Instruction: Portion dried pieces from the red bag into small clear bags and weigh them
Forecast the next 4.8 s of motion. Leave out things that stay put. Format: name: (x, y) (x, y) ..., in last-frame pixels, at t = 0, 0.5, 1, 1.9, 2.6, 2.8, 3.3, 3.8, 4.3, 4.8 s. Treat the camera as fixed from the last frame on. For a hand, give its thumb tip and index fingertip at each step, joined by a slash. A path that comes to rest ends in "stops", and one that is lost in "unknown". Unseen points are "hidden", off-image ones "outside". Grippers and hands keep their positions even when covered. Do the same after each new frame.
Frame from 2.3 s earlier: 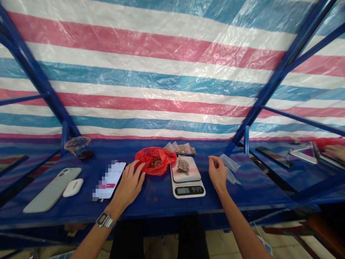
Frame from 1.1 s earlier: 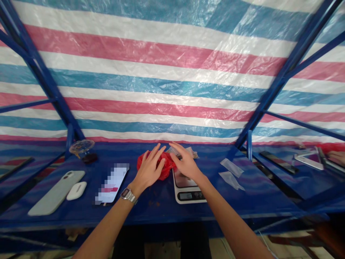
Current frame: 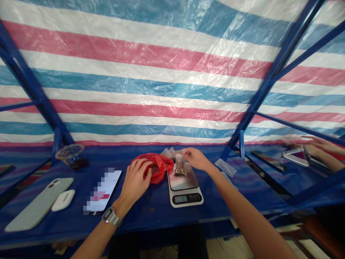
small clear bag of dried pieces: (181, 165) (179, 151) (177, 150) (176, 152) (176, 152) (176, 152) hidden hidden hidden hidden
small clear zip bag: (226, 181) (226, 181) (224, 180) (220, 179) (157, 200) (146, 208) (126, 174) (134, 170) (126, 172) (121, 176)
red plastic bag of dried pieces: (155, 166) (155, 166) (155, 166) (155, 166) (155, 166) (155, 166) (155, 166) (151, 172) (150, 170) (143, 175)
left hand: (150, 168)/(153, 164) (144, 176)/(148, 175) (138, 178)/(144, 177) (158, 191)/(166, 188) (167, 200)/(168, 185) (163, 203)/(165, 191) (137, 170)/(137, 168) (137, 176)/(139, 169) (139, 175)/(138, 168) (135, 173)/(133, 166)
right hand: (184, 154)/(183, 156) (185, 146)/(184, 146) (181, 157)/(177, 159) (218, 175)/(219, 174) (167, 195)/(163, 193) (162, 200)/(158, 202) (159, 169)/(153, 169) (158, 176)/(155, 177) (149, 168)/(151, 168) (152, 162)/(153, 166)

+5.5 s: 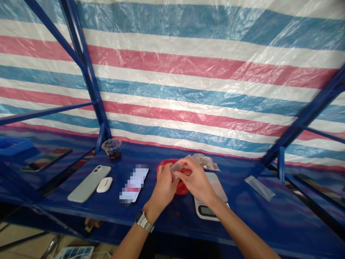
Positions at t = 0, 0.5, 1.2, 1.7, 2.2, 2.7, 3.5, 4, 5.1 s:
small clear zip bag: (174, 175) (172, 175) (165, 176) (162, 175) (157, 178) (160, 175) (174, 177) (173, 174) (158, 175)
small clear scoop cup: (177, 167) (177, 170) (181, 166) (180, 177) (177, 179) (183, 170) (177, 174) stops
left hand: (177, 174)/(179, 168) (175, 176)/(176, 168) (172, 173)/(170, 170) (164, 181)/(164, 176) (164, 182)/(163, 176) (167, 174)/(164, 170) (181, 175)/(183, 169) (180, 175)/(178, 169) (160, 179)/(159, 176)
right hand: (177, 171)/(176, 165) (179, 175)/(178, 168) (185, 169)/(179, 164) (187, 182)/(178, 177) (181, 185)/(173, 180) (183, 173)/(181, 168) (189, 178)/(167, 170) (185, 173)/(169, 168) (183, 177)/(175, 173)

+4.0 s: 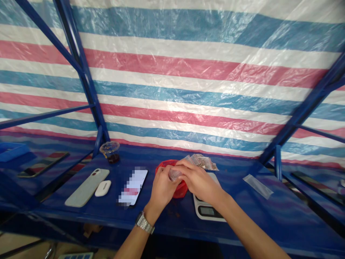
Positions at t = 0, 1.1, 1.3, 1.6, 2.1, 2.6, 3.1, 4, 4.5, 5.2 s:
small clear zip bag: (172, 176) (157, 177) (158, 175) (158, 175) (157, 176) (157, 173) (155, 175) (171, 172) (162, 175) (174, 174)
small clear scoop cup: (176, 173) (175, 175) (178, 171) (176, 175) (176, 175) (175, 175) (177, 170) (175, 168) (182, 175) (180, 167)
left hand: (179, 177)/(177, 171) (160, 181)/(158, 178) (160, 179)/(160, 176) (161, 179)/(162, 176) (160, 179)/(161, 177) (166, 171)/(162, 174) (162, 173)/(161, 170) (176, 171)/(177, 166) (169, 170)/(167, 172) (180, 176)/(179, 173)
right hand: (184, 175)/(168, 170) (183, 179)/(174, 175) (186, 176)/(178, 170) (183, 179)/(174, 174) (183, 177)/(176, 170) (183, 180)/(174, 176) (179, 173)/(176, 169) (183, 169)/(170, 166) (184, 175)/(178, 171) (184, 172)/(180, 177)

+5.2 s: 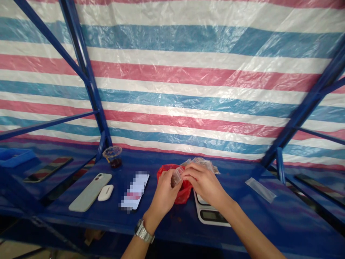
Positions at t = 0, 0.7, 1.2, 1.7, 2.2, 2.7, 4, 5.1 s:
small clear zip bag: (175, 178) (159, 175) (159, 179) (161, 182) (159, 183) (156, 182) (175, 187) (160, 178)
red plastic bag of dried pieces: (176, 185) (175, 183) (177, 180) (180, 184) (180, 184) (179, 184) (171, 178) (171, 178)
small clear scoop cup: (181, 171) (182, 176) (183, 178) (183, 185) (179, 187) (178, 185) (180, 181) (181, 174)
left hand: (180, 180)/(180, 177) (164, 182)/(162, 177) (160, 179)/(163, 176) (163, 186)/(165, 184) (168, 183)/(170, 180) (166, 181)/(168, 176) (182, 187)/(179, 181) (162, 177)/(161, 178)
right hand: (185, 175)/(181, 181) (179, 192)/(173, 189) (192, 182)/(182, 174) (191, 189)/(182, 184) (183, 191)/(179, 186) (181, 189)/(176, 186) (188, 183)/(177, 182) (185, 174)/(180, 171)

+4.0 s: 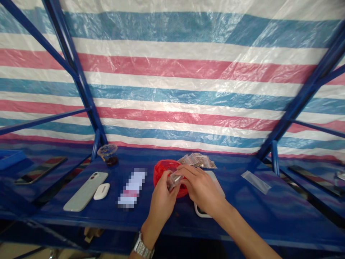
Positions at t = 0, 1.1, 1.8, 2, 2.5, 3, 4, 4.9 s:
small clear zip bag: (172, 183) (157, 174) (161, 180) (161, 180) (150, 178) (150, 178) (166, 180) (169, 180)
red plastic bag of dried pieces: (169, 177) (169, 177) (169, 177) (169, 177) (161, 177) (164, 175) stops
small clear scoop cup: (177, 177) (178, 170) (172, 172) (170, 170) (166, 177) (168, 173) (172, 173) hidden
left hand: (178, 182)/(176, 176) (159, 173)/(158, 175) (164, 181)/(164, 181) (164, 179)/(164, 180) (158, 172)/(158, 174) (156, 175)/(155, 177) (172, 178)/(169, 177) (173, 185)/(167, 169)
right hand: (184, 178)/(174, 178) (182, 169)/(177, 167) (178, 172)/(170, 169) (177, 172)/(168, 167) (168, 179)/(162, 176) (172, 173)/(166, 171) (175, 175)/(169, 171) (179, 178)/(176, 180)

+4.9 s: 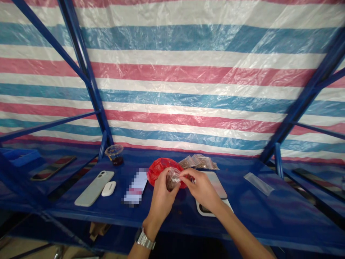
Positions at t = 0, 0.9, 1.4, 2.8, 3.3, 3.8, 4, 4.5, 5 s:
small clear zip bag: (172, 180) (205, 185) (205, 185) (202, 184) (187, 181) (186, 185) (187, 185) (188, 186) (189, 187)
left hand: (176, 184)/(170, 169) (168, 188)/(170, 185) (165, 190)/(168, 185) (180, 185)/(181, 177) (186, 177)/(188, 175) (185, 177)/(187, 178) (183, 177)/(185, 178) (184, 176)/(186, 177) (186, 179)/(188, 180)
right hand: (183, 177)/(179, 179) (240, 177)/(235, 177) (239, 178)/(234, 180) (208, 173)/(207, 176) (195, 173)/(196, 172) (192, 176)/(192, 170) (192, 176)/(193, 167) (193, 175)/(195, 170) (190, 178)/(191, 170)

